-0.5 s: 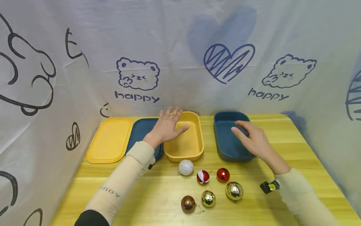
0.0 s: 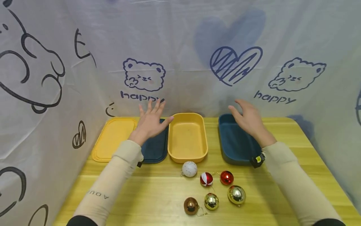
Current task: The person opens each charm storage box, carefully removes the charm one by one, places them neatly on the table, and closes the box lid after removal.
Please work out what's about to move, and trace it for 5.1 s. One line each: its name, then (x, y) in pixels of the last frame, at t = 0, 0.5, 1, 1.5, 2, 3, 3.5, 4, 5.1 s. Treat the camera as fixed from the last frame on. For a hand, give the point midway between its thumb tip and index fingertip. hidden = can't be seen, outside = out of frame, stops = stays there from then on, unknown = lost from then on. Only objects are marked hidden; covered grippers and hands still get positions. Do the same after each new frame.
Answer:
yellow box lid: (113, 138) (113, 138) (113, 138) (115, 139) (116, 139) (115, 139) (115, 138) (114, 137) (116, 129)
left hand: (169, 109) (152, 113) (128, 122) (108, 131) (97, 145) (95, 149) (94, 146) (96, 143) (100, 125)
right hand: (228, 104) (206, 107) (196, 114) (196, 120) (198, 123) stops

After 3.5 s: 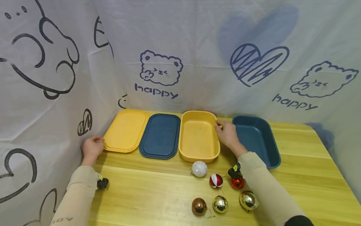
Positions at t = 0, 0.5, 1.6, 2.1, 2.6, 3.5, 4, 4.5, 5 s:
yellow box lid: (126, 131) (125, 130) (130, 122) (136, 117) (148, 117) (170, 122) (174, 124) (178, 124) (180, 122)
left hand: (105, 137) (107, 134) (114, 117) (124, 112) (134, 112) (157, 118) (166, 121) (172, 122) (174, 122)
right hand: (212, 122) (212, 122) (212, 122) (212, 121) (213, 121) (213, 122) (213, 122) (213, 121) (200, 109)

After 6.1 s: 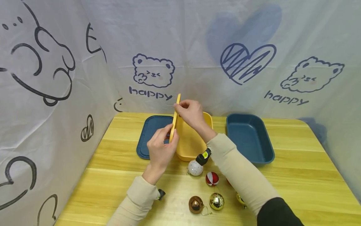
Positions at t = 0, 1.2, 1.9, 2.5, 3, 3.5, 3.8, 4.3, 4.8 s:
yellow box lid: (175, 122) (182, 124) (186, 130) (188, 130) (192, 131) (194, 132) stops
left hand: (174, 127) (186, 132) (170, 126) (173, 131) (173, 129) (175, 128) (176, 128) stops
right hand: (175, 107) (187, 110) (196, 112) (201, 114) (207, 117) (208, 121) stops

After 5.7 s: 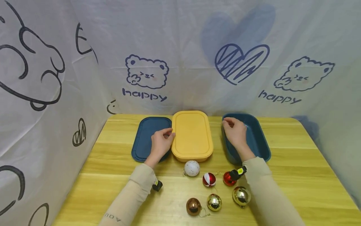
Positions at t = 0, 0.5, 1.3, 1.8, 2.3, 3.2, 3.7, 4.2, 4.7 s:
dark blue box lid: (148, 137) (148, 137) (148, 137) (148, 137) (155, 141) (153, 140) (154, 138) (157, 136) (165, 130)
left hand: (174, 130) (173, 130) (173, 130) (148, 128) (137, 136) (135, 134) (137, 128) (141, 121) (145, 114)
right hand: (221, 120) (249, 123) (258, 131) stops

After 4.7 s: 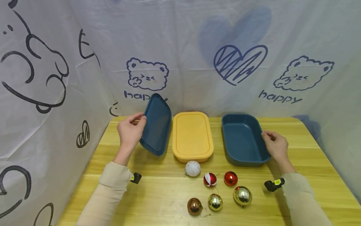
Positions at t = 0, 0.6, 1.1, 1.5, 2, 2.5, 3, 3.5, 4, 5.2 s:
dark blue box lid: (156, 124) (173, 113) (196, 113) (206, 115) (215, 118) (217, 122) (219, 124) (221, 124) (219, 123) (223, 119)
left hand: (146, 115) (160, 103) (184, 103) (195, 104) (204, 107) (209, 111) (212, 114) (213, 115) (214, 115) (222, 118)
right hand: (258, 131) (258, 131) (258, 132) (258, 132) (258, 131) (258, 132) (253, 117) (224, 98) (214, 99) (220, 99)

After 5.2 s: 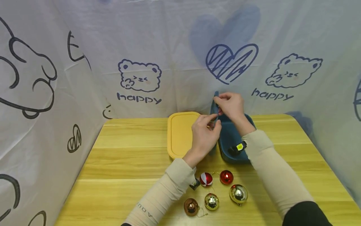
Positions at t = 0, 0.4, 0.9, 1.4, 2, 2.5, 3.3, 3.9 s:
dark blue box lid: (215, 119) (220, 126) (227, 128) (232, 128) (237, 131) (238, 133) (240, 135) hidden
left hand: (216, 118) (213, 120) (212, 125) (214, 127) (214, 130) (212, 130) (216, 131) unknown
right hand: (213, 99) (219, 102) (229, 103) (237, 105) (244, 108) (249, 115) (248, 118) unknown

